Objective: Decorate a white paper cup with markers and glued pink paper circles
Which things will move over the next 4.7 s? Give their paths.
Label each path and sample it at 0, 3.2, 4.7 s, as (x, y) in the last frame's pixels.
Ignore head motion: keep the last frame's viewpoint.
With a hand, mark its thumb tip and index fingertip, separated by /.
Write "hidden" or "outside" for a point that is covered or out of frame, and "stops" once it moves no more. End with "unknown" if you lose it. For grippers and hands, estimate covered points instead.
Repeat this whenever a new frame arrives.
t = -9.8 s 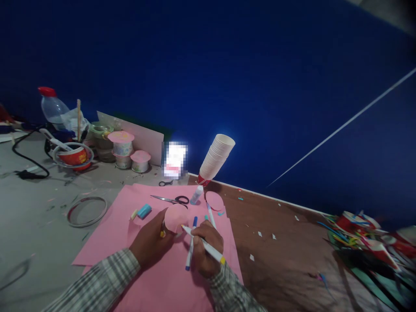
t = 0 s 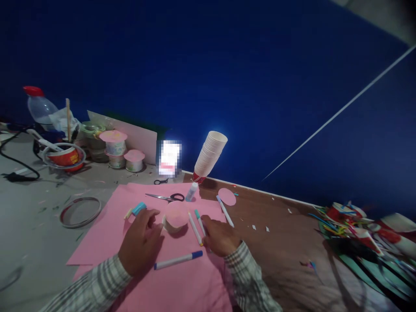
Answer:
paper cup topped with pink circle: (176, 220) (169, 221) (164, 221)
white marker with green ends: (201, 224) (194, 222) (175, 224)
left hand: (160, 225)/(162, 213) (176, 232)/(173, 216) (165, 234)/(169, 224)
right hand: (207, 239)/(202, 220) (184, 219)/(187, 206) (165, 228)/(164, 207)

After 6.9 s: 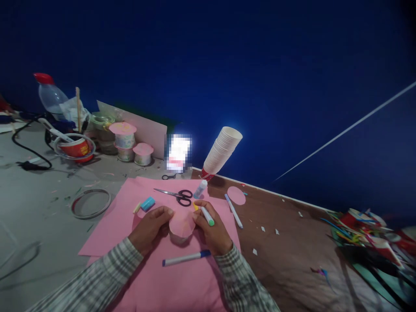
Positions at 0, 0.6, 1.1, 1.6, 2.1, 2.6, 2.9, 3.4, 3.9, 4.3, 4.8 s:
white marker with green ends: (207, 215) (208, 220) (208, 221) (209, 230) (208, 230) (209, 229) (209, 230) (207, 228) (207, 228) (208, 216) (206, 215)
left hand: (175, 211)/(168, 219) (174, 221)/(166, 227) (173, 224)/(166, 223) (173, 232)/(164, 232) unknown
right hand: (193, 216)/(196, 204) (195, 222)/(196, 210) (192, 225)/(196, 208) (193, 234)/(198, 216) (193, 230)/(198, 219) (194, 227)/(199, 217) (193, 227)/(198, 217) (191, 227)/(195, 216) (192, 227)/(196, 216) (197, 212)/(197, 207) (192, 212)/(195, 206)

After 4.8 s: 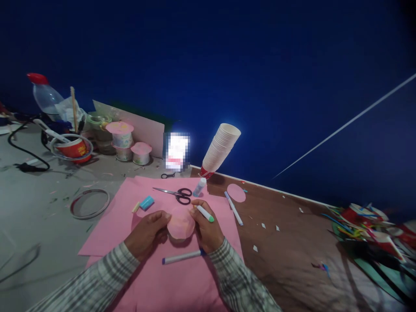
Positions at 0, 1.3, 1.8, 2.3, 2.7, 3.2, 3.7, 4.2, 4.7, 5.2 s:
white marker with green ends: (205, 213) (208, 211) (211, 226) (231, 227) (208, 239) (204, 235) (205, 235) (205, 234) (204, 233) (206, 236)
left hand: (172, 215)/(165, 224) (171, 226)/(167, 225) (177, 244)/(179, 220) (182, 228)/(174, 222) (179, 230)/(175, 223) stops
right hand: (191, 210)/(194, 204) (197, 207)/(197, 202) (199, 222)/(200, 213) (226, 219)/(215, 208) (197, 233)/(195, 226) (194, 229)/(191, 227) (194, 228)/(191, 227) (195, 227)/(191, 226) (194, 226)/(191, 224) (194, 229)/(192, 228)

